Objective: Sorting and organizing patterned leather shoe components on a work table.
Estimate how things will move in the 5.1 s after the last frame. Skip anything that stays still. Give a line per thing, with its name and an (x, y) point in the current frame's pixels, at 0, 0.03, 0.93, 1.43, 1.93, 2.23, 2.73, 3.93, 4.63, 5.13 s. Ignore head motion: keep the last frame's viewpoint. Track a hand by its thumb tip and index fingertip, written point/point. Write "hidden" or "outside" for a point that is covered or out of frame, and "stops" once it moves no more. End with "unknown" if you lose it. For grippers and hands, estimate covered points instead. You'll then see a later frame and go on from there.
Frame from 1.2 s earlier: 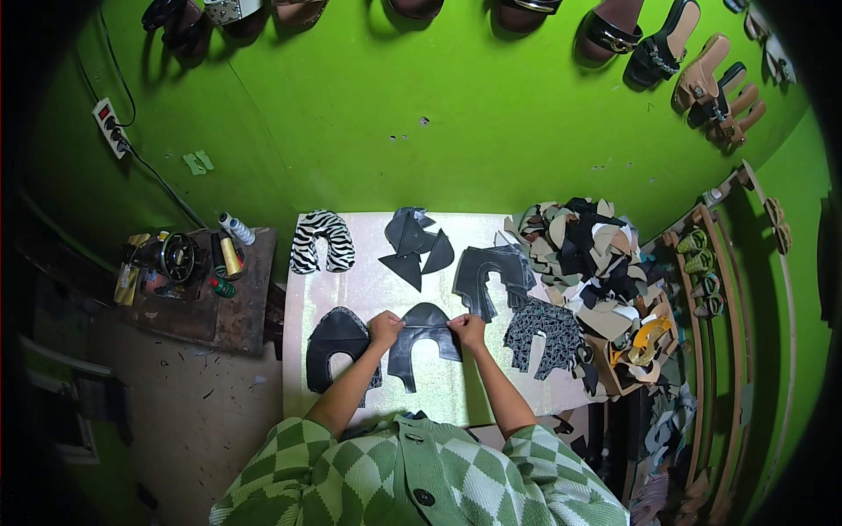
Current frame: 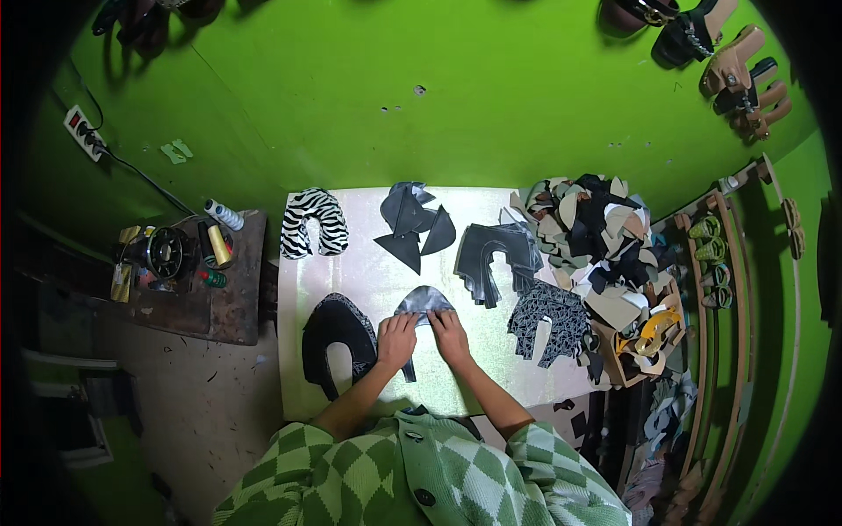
black U-shaped leather shoe upper with toe cap: (424, 313) (424, 314) (425, 312) (424, 314) (420, 313) (430, 314) (430, 316) (427, 321) (427, 320) (441, 322)
left hand: (412, 330)/(416, 315) (412, 331)/(416, 315) (411, 332)/(417, 314) (398, 307)/(394, 300) (403, 312)/(391, 307) (408, 312)/(397, 306) (406, 306)/(401, 307) (419, 317)/(402, 305) (413, 316)/(404, 310) (422, 320)/(415, 313)
right hand: (438, 329)/(432, 312) (437, 329)/(432, 312) (436, 330)/(430, 312) (457, 306)/(460, 297) (448, 308)/(454, 310) (456, 310)/(459, 311) (457, 312)/(461, 312) (435, 320)/(464, 312) (446, 322)/(454, 319) (462, 321)/(466, 320)

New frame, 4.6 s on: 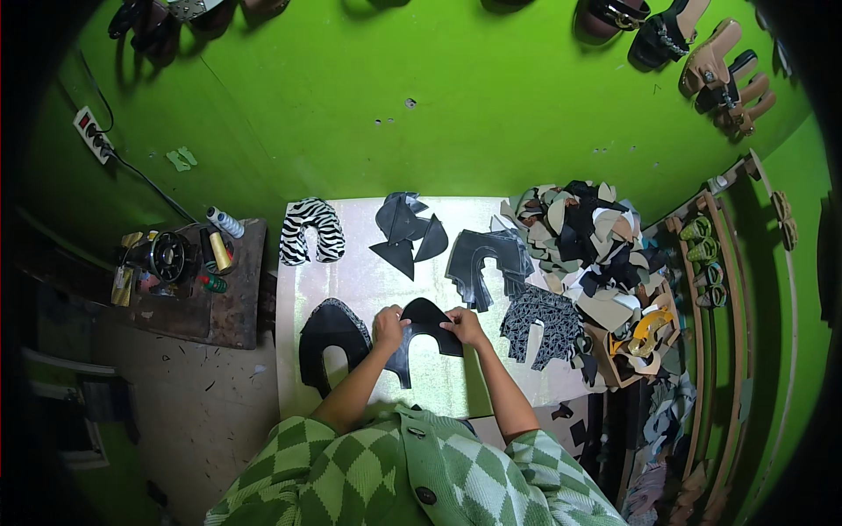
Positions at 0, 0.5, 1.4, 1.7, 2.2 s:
black U-shaped leather shoe upper with toe cap: (422, 325) (436, 327) (342, 331) stops
left hand: (409, 322)/(400, 316) (418, 324)/(410, 318) (322, 327)/(307, 320) (322, 328)/(307, 319) (325, 336)/(323, 332)
right hand: (441, 327)/(449, 324) (457, 325)/(460, 324) (366, 328)/(372, 325) (369, 326)/(376, 325) (356, 335)/(354, 331)

